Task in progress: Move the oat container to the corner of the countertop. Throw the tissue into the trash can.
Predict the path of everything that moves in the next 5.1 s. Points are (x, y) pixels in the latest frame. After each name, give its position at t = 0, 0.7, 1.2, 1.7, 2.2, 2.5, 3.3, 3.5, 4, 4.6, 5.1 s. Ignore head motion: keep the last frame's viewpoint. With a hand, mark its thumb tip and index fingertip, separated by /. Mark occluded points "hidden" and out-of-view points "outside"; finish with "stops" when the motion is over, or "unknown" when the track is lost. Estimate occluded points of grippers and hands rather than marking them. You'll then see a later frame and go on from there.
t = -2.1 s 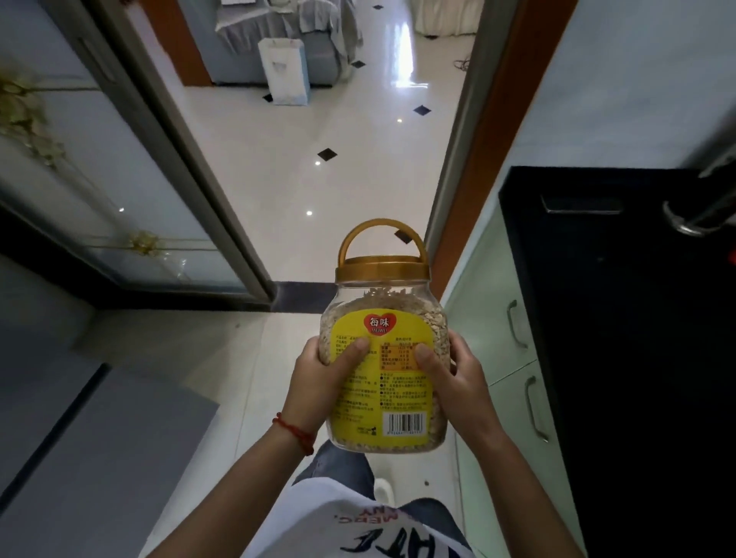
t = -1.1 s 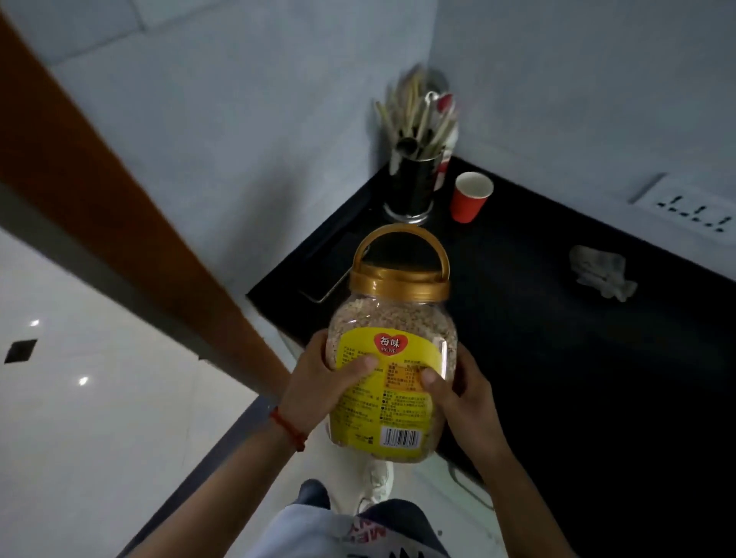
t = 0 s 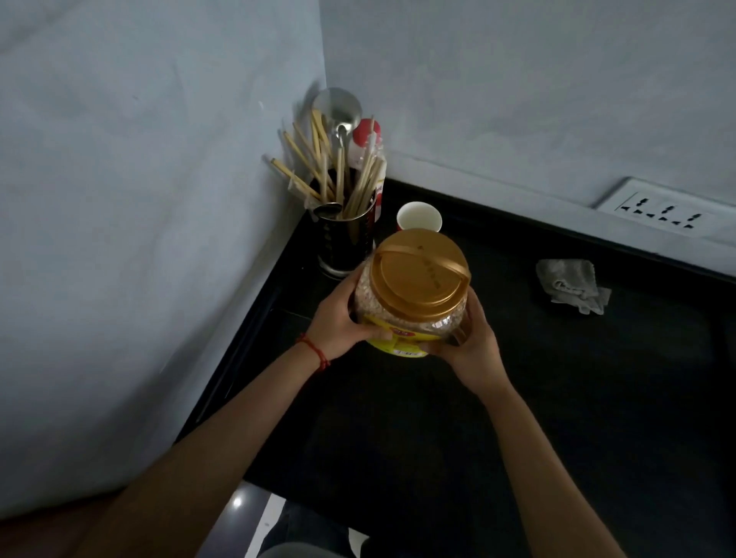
oat jar with gold lid and yellow label: (412, 297) (422, 249) (419, 255) (419, 255) hidden hidden hidden hidden hidden hidden hidden
left hand: (400, 337)/(377, 262) (411, 282)/(387, 233) (414, 366)/(411, 338) outside outside outside outside outside outside outside outside
right hand: (420, 345)/(447, 282) (430, 295)/(464, 241) (487, 382)/(504, 363) outside outside outside outside unknown

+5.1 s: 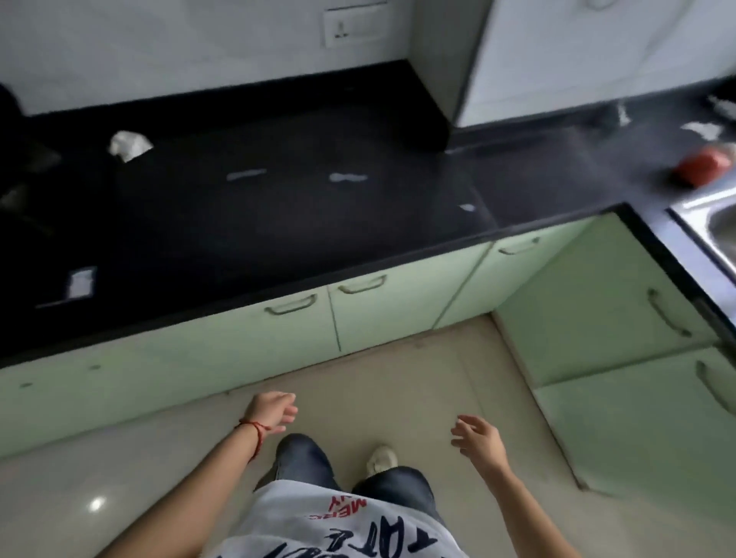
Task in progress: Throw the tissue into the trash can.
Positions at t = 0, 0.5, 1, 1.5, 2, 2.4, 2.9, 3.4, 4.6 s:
crumpled white tissue: (130, 145) (130, 145) (130, 145) (130, 145) (122, 144) (127, 159) (180, 168) (345, 271) outside
left hand: (293, 396)/(296, 401) (202, 413)/(205, 417) (165, 296)/(168, 294) (179, 253)/(173, 257) (183, 261)/(170, 248) (184, 261)/(169, 247) (178, 256)/(169, 250) (234, 273)/(237, 267) outside
right hand: (456, 424)/(453, 419) (363, 366)/(360, 363) (259, 274)/(250, 270) (185, 167)/(182, 166) (126, 142)/(114, 126) (133, 157)/(126, 149) (175, 172)/(171, 167) (331, 271)/(342, 264) outside

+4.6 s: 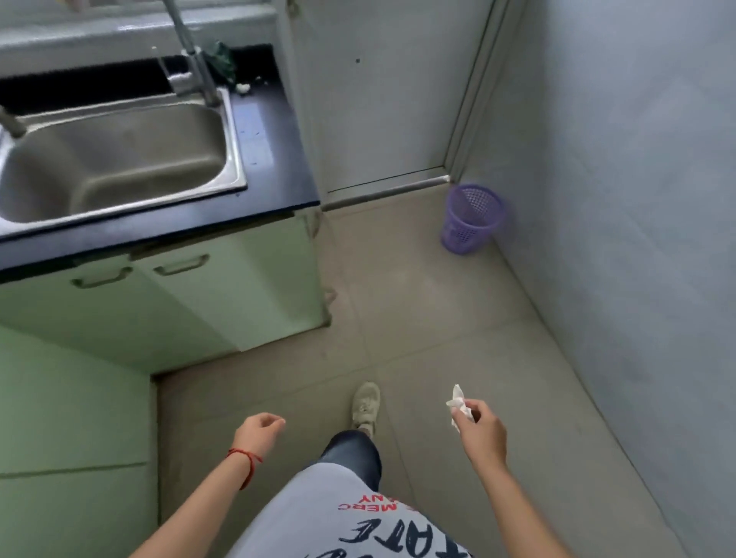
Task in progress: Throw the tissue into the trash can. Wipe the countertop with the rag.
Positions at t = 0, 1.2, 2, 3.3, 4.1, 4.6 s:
crumpled white tissue: (459, 405) (508, 220) (472, 232) (473, 229) (473, 229) hidden
left hand: (283, 424)/(289, 429) (410, 163)/(414, 160) (445, 130)/(442, 133) (453, 128)/(449, 133) (547, 220)/(545, 217) (626, 298)/(620, 295)
right hand: (452, 405)/(456, 410) (516, 155)/(517, 160) (489, 156)/(490, 158) (503, 174)/(504, 182) (497, 298)/(493, 308) (529, 387)/(529, 388)

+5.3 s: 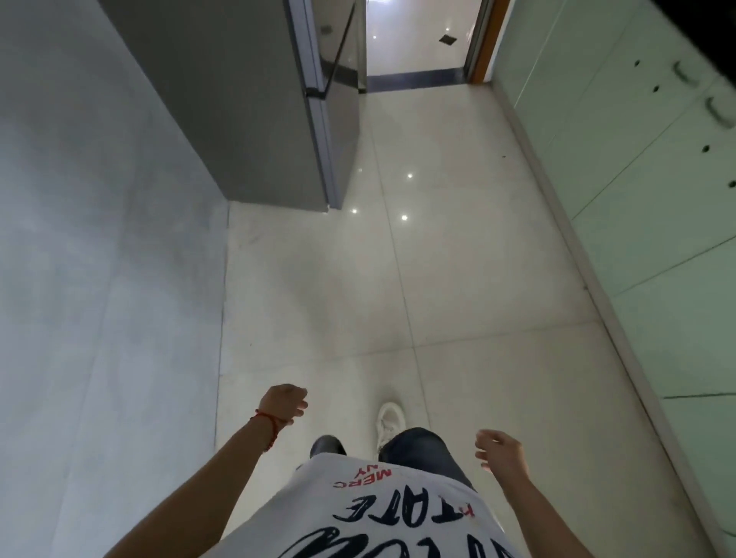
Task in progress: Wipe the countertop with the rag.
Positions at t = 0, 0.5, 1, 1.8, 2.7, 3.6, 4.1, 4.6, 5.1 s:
left hand: (304, 393)/(307, 399) (329, 250)/(332, 249) (399, 102)/(400, 105) (437, 34)/(438, 39) outside outside outside outside outside
right hand: (477, 435)/(474, 436) (481, 239)/(480, 239) (510, 166)/(508, 169) (539, 34)/(537, 35) outside outside outside outside outside

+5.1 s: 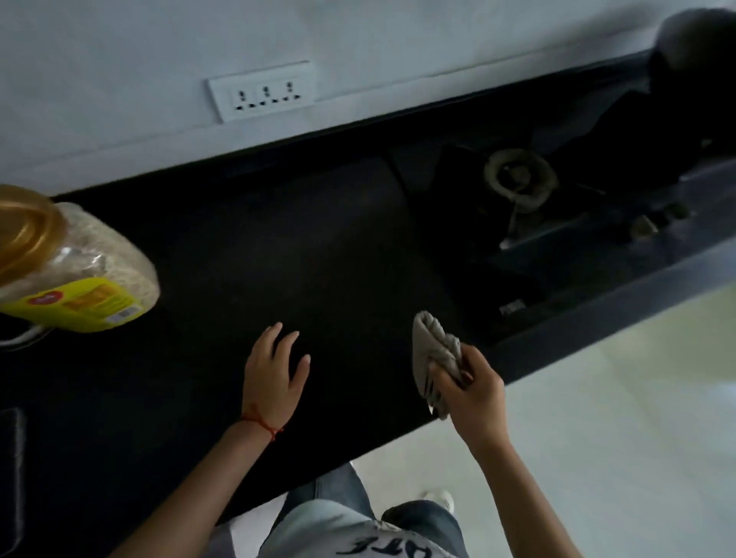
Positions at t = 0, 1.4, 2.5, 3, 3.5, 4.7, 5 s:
gray cloth rag: (436, 360) outside outside outside outside outside outside
left hand: (307, 354)/(296, 336) (710, 465)/(722, 478) outside outside outside outside outside
right hand: (432, 364)/(439, 351) outside outside outside outside outside outside

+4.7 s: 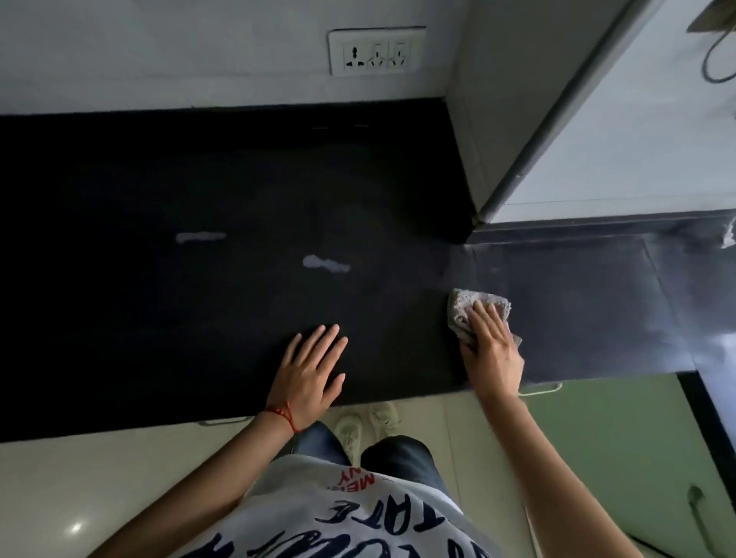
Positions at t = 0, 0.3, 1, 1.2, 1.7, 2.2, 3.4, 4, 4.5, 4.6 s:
gray cloth rag: (480, 318) (449, 329) (324, 248) (332, 287) (312, 265) (282, 225) (187, 259) (179, 224) (201, 252) (205, 278)
left hand: (339, 374)/(340, 340) (340, 373)/(340, 339) (260, 360)/(246, 335) (260, 361)/(245, 335) (261, 361)/(246, 336) (263, 362)/(248, 335) (179, 354)/(163, 334) (178, 353)/(165, 335) (178, 356)/(168, 340) (176, 358)/(169, 342)
right hand: (464, 338)/(467, 310) (436, 346)/(433, 328) (328, 270)/(309, 242) (335, 313)/(316, 289) (318, 281)/(298, 255) (289, 241)/(270, 216) (215, 269)/(169, 256) (196, 244)/(168, 227) (220, 270)/(190, 249) (228, 293)/(192, 276)

